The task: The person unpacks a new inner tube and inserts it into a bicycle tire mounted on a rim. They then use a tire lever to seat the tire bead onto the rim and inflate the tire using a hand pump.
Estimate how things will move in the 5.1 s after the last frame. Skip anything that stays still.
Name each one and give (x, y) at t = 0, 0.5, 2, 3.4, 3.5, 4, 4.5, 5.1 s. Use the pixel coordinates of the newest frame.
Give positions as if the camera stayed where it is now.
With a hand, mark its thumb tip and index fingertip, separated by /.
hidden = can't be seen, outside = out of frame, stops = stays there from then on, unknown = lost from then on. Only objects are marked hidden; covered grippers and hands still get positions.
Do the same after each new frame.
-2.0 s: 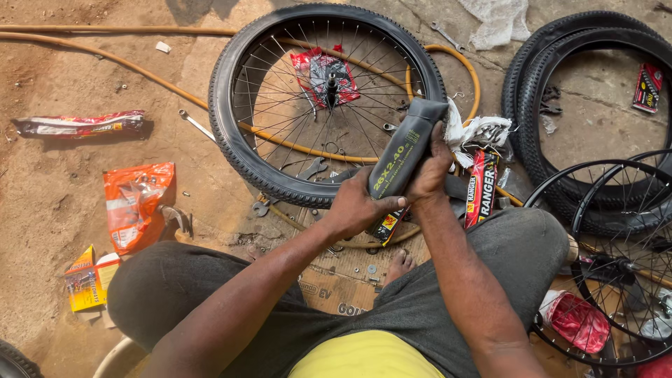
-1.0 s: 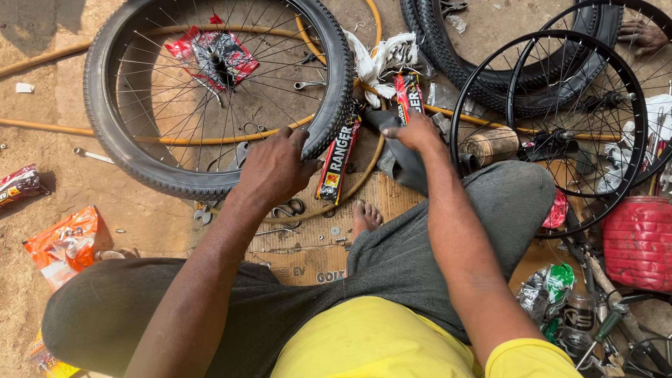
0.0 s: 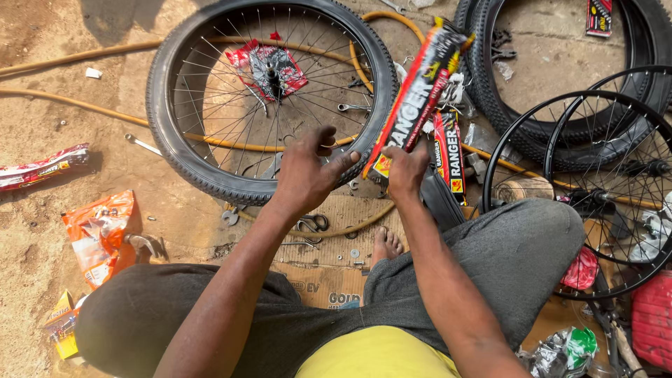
red Ranger tube wrapper: (418, 97) (284, 166) (314, 192) (290, 205) (274, 196) (269, 178) (260, 173) (331, 179)
grey inner tube with brass valve: hidden hidden hidden hidden hidden hidden (271, 143) (324, 125)
left hand: (356, 156)/(330, 131) (300, 117)/(275, 110) (308, 143)/(309, 143) (276, 123)/(279, 131) (226, 96)/(243, 114) (228, 99)/(247, 109) (187, 87)/(212, 89) (328, 139)/(302, 110)
right hand: (387, 149)/(399, 136) (301, 223)/(309, 167) (321, 155)/(315, 145) (292, 171)/(295, 178) (293, 180)/(298, 188) (307, 169)/(308, 141) (300, 180)/(303, 168) (343, 129)/(351, 130)

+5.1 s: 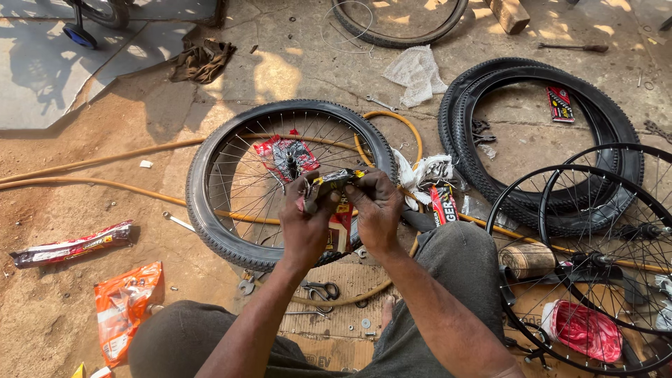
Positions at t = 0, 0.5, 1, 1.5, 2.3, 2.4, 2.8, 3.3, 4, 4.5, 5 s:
red Ranger tube wrapper: (334, 210) (331, 193) (330, 238) (320, 222) (314, 207) (321, 207) (347, 207) (140, 155) (172, 151) stops
grey inner tube with brass valve: (331, 184) (332, 183) (324, 200) (324, 218) (333, 199) (344, 192) (396, 170) (495, 160) (379, 184) (365, 173) (332, 232)
left hand: (334, 194)/(314, 173) (331, 192)/(314, 177) (287, 182)/(301, 199) (301, 176)/(307, 189) (295, 172)/(289, 192) (308, 171)/(298, 186) (332, 167)/(314, 180) (129, 183)/(163, 172) (370, 219)/(355, 191) (300, 173)/(300, 156) (294, 176)/(276, 175)
right hand: (346, 187)/(353, 188) (352, 174)/(343, 175) (342, 182)/(342, 173) (323, 198)/(316, 187) (334, 213)/(344, 190) (346, 207)/(359, 184) (421, 177)/(447, 154) (541, 146)/(559, 147) (389, 187)/(383, 176) (428, 198)/(418, 173) (355, 257)/(331, 250)

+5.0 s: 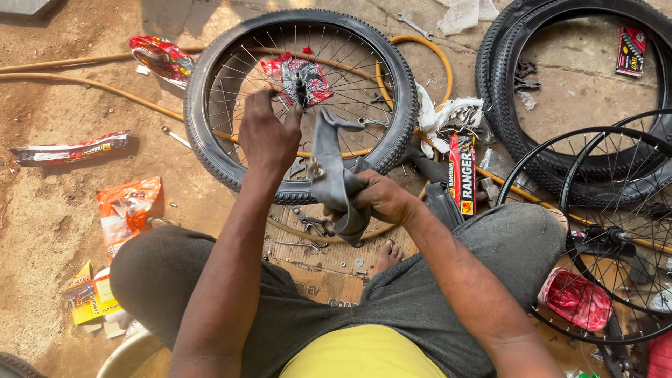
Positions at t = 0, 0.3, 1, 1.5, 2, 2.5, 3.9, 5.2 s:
grey inner tube with brass valve: (336, 176) (335, 176) (333, 144) (331, 162) (327, 152) (323, 154) (325, 149) (322, 148)
left hand: (299, 109)/(279, 106) (307, 160)/(318, 182) (271, 131)/(261, 105) (328, 177)/(313, 156) (327, 170)/(348, 186) (332, 160)/(331, 141) (347, 171)/(328, 129) (349, 170)/(328, 128)
right hand: (358, 205)/(334, 195) (339, 203)/(323, 195) (394, 118)/(387, 118) (352, 180)/(332, 153) (350, 179)/(354, 173) (333, 182)/(334, 177) (341, 167)/(336, 174) (345, 169)/(342, 171)

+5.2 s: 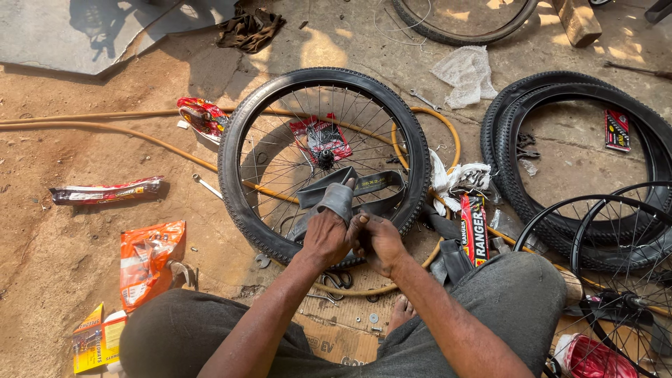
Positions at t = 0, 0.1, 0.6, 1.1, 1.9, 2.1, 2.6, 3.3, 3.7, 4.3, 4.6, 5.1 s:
grey inner tube with brass valve: (341, 194) (340, 194) (339, 195) (339, 197) (347, 198) (358, 223) (480, 143) (306, 123) (290, 158) (286, 149) (276, 153) (282, 152)
spoked bicycle wheel with tire: (324, 166) (324, 166) (324, 166) (324, 166) (324, 166) (324, 166) (322, 164) (311, 167) (312, 162) (306, 156) (305, 171) (307, 170)
left hand: (367, 215)/(348, 177) (367, 216)/(347, 177) (369, 220)/(347, 178) (371, 223)/(347, 179) (377, 212)/(349, 173) (303, 183)/(330, 191) (333, 262)/(336, 271) (285, 239)/(257, 256) (276, 247)/(247, 246) (285, 224)/(299, 211) (300, 214)/(310, 211) (294, 260)/(301, 253)
right hand: (360, 214)/(358, 216) (361, 218)/(359, 216) (362, 218)/(358, 214) (362, 219)/(359, 213) (338, 241)/(340, 238) (379, 238)/(371, 243) (639, 113)/(610, 139) (309, 167)/(311, 157) (356, 230)/(356, 226) (354, 247)/(350, 243) (347, 248)/(343, 244) (345, 247)/(334, 242)

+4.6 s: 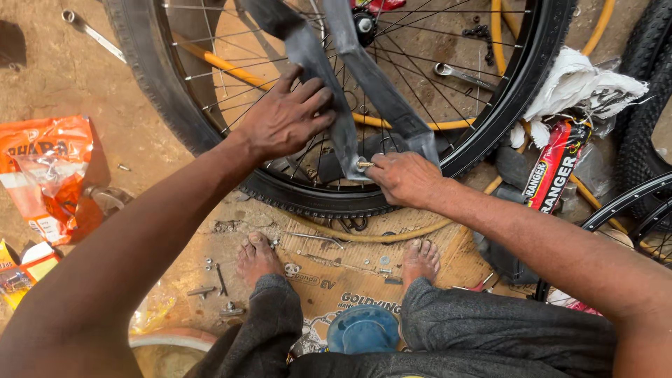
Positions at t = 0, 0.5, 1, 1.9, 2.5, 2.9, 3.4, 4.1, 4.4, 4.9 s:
grey inner tube with brass valve: (362, 89) (397, 105) (442, 110) (402, 102) (405, 109) (400, 108) (395, 120) (390, 131) stops
spoked bicycle wheel with tire: (346, 37) (356, 42) (358, 36) (364, 45) (361, 48) (358, 49) (355, 51) (353, 52) (356, 15) (341, 5)
small brass valve nut: hidden hidden hidden hidden hidden hidden hidden (375, 169) (363, 166) (379, 156)
left hand: (319, 123)/(334, 114) (308, 205)/(316, 191) (323, 203)/(347, 178) (315, 206)/(316, 199) (329, 220)/(324, 199) (326, 217)/(324, 198) (324, 209)/(323, 198) (324, 200)/(325, 193) (330, 187)/(333, 171) (327, 172)/(330, 160)
right hand: (384, 184)/(380, 177) (383, 181)/(367, 173) (370, 187)/(357, 182) (360, 201)/(352, 197) (330, 185)/(342, 182) (334, 191)/(346, 180) (353, 212)/(349, 199) (376, 169)/(364, 157) (371, 169)/(358, 157) (394, 149)/(379, 132)

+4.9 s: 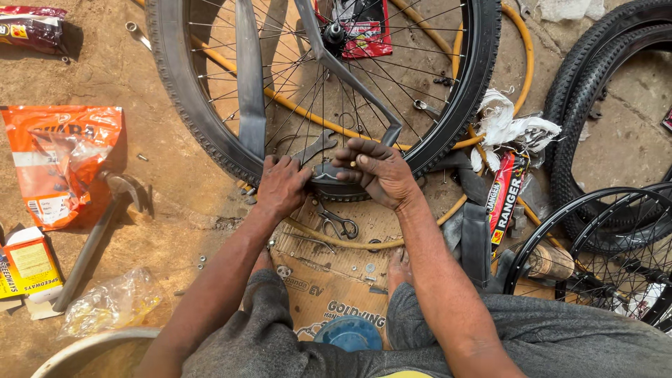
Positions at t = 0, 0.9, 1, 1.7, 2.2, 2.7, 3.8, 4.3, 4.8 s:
grey inner tube with brass valve: (346, 79) (348, 64) (350, 62) (345, 61) (338, 51) (341, 48) (350, 62) stops
spoked bicycle wheel with tire: (326, 44) (339, 29) (338, 29) (339, 31) (334, 25) (339, 25) (340, 33) stops
left hand: (305, 184)/(308, 174) (311, 183)/(313, 161) (311, 183)/(313, 163) (316, 185)/(313, 161) (317, 185)/(318, 154) (318, 185)/(318, 153) (311, 180)/(312, 158) stops
right hand: (365, 157)/(353, 144) (316, 157)/(322, 151) (316, 159)/(322, 151) (324, 162)/(326, 157) (320, 164)/(317, 158) (322, 161)/(322, 152) (320, 156)/(323, 152) (325, 163)/(320, 152) (325, 161)/(321, 156)

